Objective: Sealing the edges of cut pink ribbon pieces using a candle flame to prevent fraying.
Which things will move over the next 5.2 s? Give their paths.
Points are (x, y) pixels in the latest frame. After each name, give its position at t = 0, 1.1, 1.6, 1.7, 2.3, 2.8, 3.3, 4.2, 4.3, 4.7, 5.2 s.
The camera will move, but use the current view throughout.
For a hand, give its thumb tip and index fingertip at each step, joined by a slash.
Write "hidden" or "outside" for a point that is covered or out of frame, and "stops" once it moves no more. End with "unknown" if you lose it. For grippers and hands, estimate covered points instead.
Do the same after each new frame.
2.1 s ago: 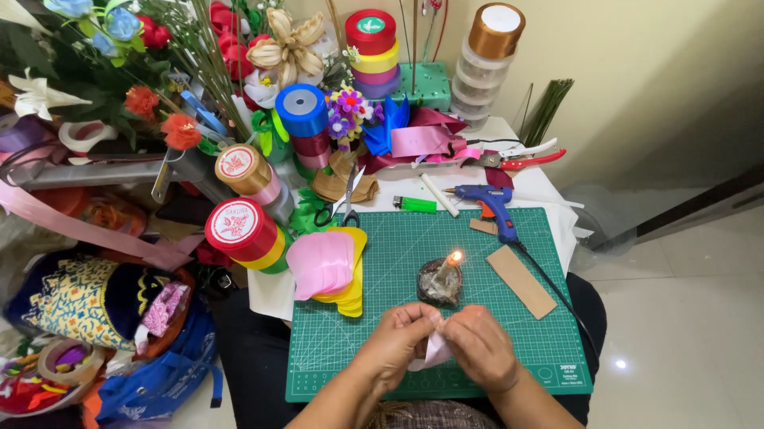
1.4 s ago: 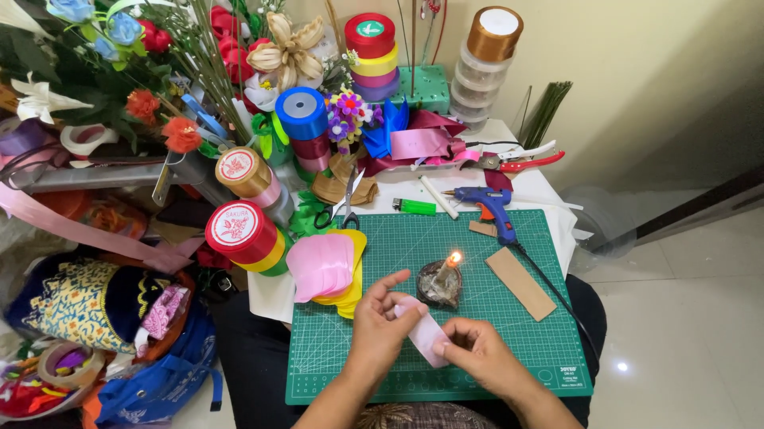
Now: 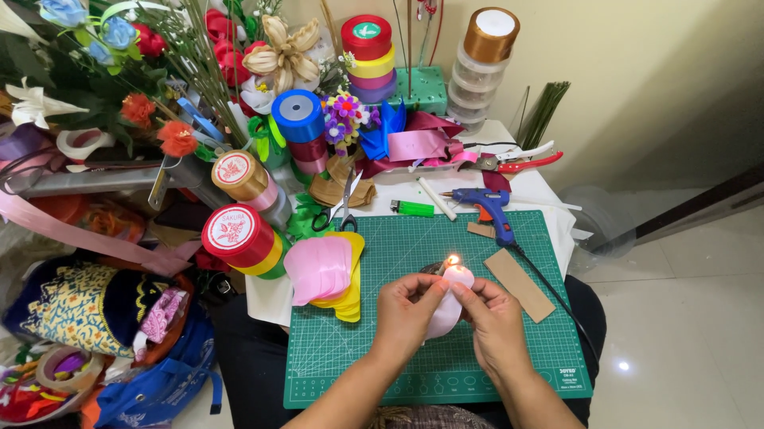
pink ribbon piece: (448, 304) (432, 321) (426, 333) (426, 335) (432, 322) (448, 312) (452, 305) (436, 309) (436, 312) (439, 324) (425, 338)
left hand: (446, 284)/(448, 285) (433, 292)/(436, 297) (434, 304)/(436, 312) (435, 309)/(436, 318) (438, 313)/(436, 306) (449, 288)/(451, 296) (451, 276)/(454, 287) (434, 284)/(437, 285) (437, 287)/(439, 290) (437, 293)/(441, 294) (436, 315)/(435, 318)
right hand: (456, 287)/(452, 282) (441, 298)/(440, 296) (437, 319)/(436, 310) (437, 325)/(436, 315) (446, 312)/(443, 309) (463, 293)/(459, 292) (466, 281)/(462, 285) (447, 288)/(445, 291) (446, 290)/(443, 289) (444, 300)/(441, 297) (443, 328)/(436, 317)

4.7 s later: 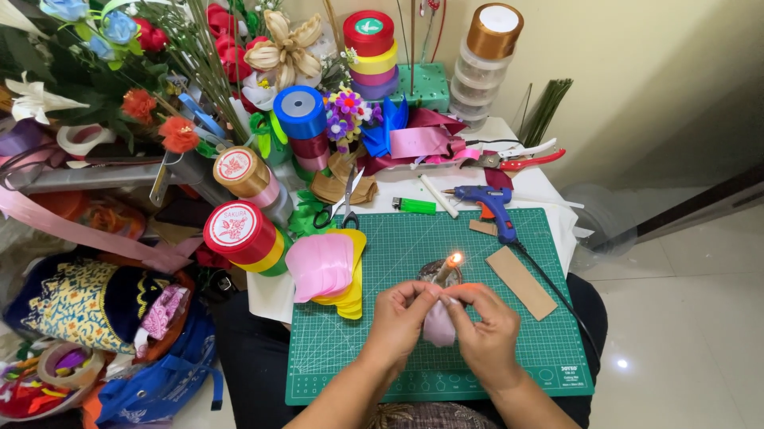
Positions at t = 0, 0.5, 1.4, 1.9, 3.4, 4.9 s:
pink ribbon piece: (439, 322) (425, 336) (396, 261) hidden (427, 228) (427, 228)
pink ribbon piece: hidden hidden hidden hidden (325, 262) (426, 331)
left hand: (438, 291)/(442, 292) (437, 313)/(436, 316) (394, 257)/(390, 238) (384, 192)/(395, 179) (305, 266)/(298, 278) (419, 328)/(409, 343)
right hand: (445, 298)/(442, 295) (443, 326)/(437, 315) (408, 356)/(404, 348) (411, 359)/(419, 363) (414, 355)/(409, 356) (434, 315)/(427, 307)

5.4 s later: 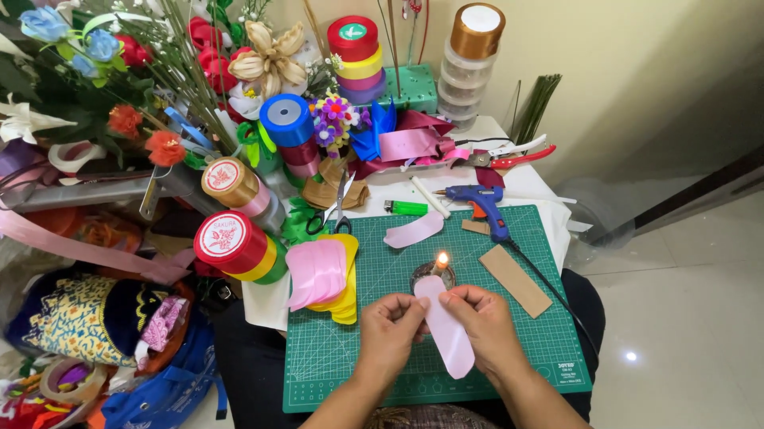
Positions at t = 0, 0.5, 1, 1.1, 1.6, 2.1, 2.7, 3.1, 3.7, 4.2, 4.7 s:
pink ribbon piece: (444, 325) (448, 313) (451, 313) (452, 313) (460, 315) (465, 313) (468, 307) (464, 313) (445, 326) (438, 356) (437, 365)
left hand: (426, 301)/(425, 312) (426, 289)/(429, 304) (429, 288)/(432, 303) (430, 288)/(433, 303) (440, 288)/(441, 305) (447, 283)/(448, 298) (452, 277)/(452, 293) (446, 283)/(448, 299) (424, 286)/(426, 287) (427, 305)/(433, 314) (428, 314)/(432, 323)
right hand: (442, 296)/(442, 305) (444, 282)/(452, 299) (445, 280)/(455, 297) (447, 281)/(457, 297) (457, 283)/(464, 299) (465, 280)/(471, 298) (470, 275)/(474, 293) (464, 280)/(469, 299) (442, 294)/(443, 309) (435, 309)/(433, 309) (430, 332)/(430, 319)

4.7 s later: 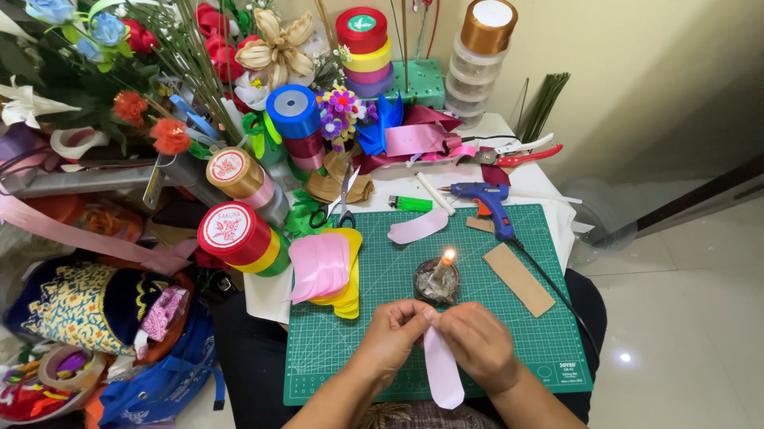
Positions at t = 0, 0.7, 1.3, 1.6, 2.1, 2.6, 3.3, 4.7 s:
pink ribbon piece: (442, 362) (453, 317) (446, 324) (453, 313) (448, 312) (443, 314) (441, 313) (436, 346)
left hand: (434, 311)/(437, 320) (437, 357)/(434, 299) (448, 286)/(452, 299) (457, 274)/(458, 293) (451, 273)/(453, 289) (444, 276)/(445, 293) (430, 276)/(434, 293) (431, 293)/(437, 302)
right hand: (437, 329)/(438, 317) (468, 304)/(464, 293) (463, 294)/(460, 309) (472, 283)/(472, 304) (465, 280)/(461, 295) (458, 282)/(460, 302) (445, 276)/(452, 298) (438, 302)/(437, 298)

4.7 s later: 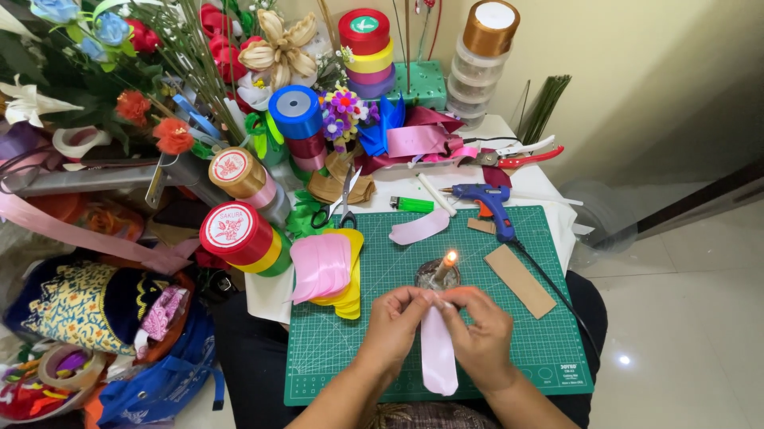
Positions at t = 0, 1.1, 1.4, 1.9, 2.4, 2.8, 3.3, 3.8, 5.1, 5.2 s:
pink ribbon piece: (437, 347) (423, 338) (417, 351) (425, 356) (421, 348) (406, 324) (422, 225) stops
pink ribbon piece: hidden hidden hidden hidden hidden hidden hidden hidden (367, 296) (391, 320)
left hand: (432, 294)/(437, 302) (427, 325)/(424, 315) (425, 305)/(427, 307) (430, 312)/(431, 317) (425, 306)/(428, 305) (406, 310)/(409, 300) (421, 214)/(420, 204) (394, 198)/(400, 187) (359, 317)/(349, 315) (384, 335)/(375, 328)
right hand: (439, 303)/(438, 299) (442, 308)/(444, 295) (433, 314)/(432, 308) (435, 321)/(433, 319) (437, 317)/(438, 295) (446, 315)/(445, 299) (447, 333)/(450, 336) (450, 329)/(447, 326) (417, 342)/(408, 322) (418, 336)/(400, 319)

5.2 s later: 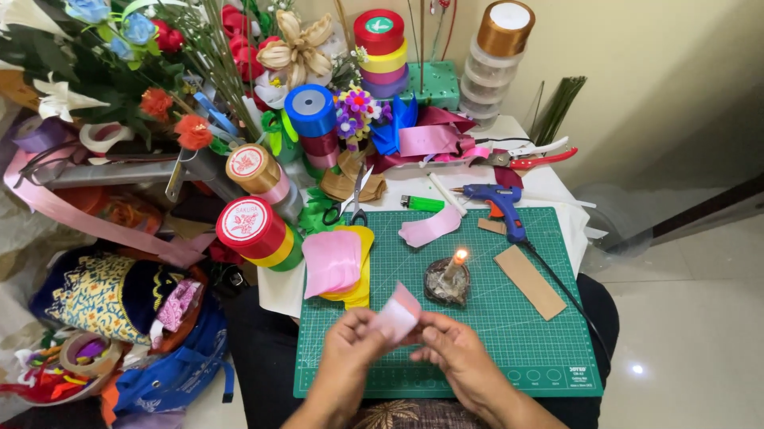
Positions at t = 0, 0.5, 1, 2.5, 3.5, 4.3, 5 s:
pink ribbon piece: (395, 317) (447, 327) (468, 304) (462, 293) (451, 292) (453, 290) (452, 306)
left hand: (388, 331)/(379, 324) (438, 316)/(437, 314) (464, 285)/(467, 290) (455, 275)/(457, 283) (442, 280)/(445, 284) (442, 283)/(443, 287) (450, 289)/(451, 293)
right hand: (421, 333)/(404, 316) (439, 323)/(442, 313) (479, 290)/(475, 293) (468, 281)/(465, 287) (458, 276)/(456, 280) (455, 273)/(458, 278) (462, 297)/(463, 284)

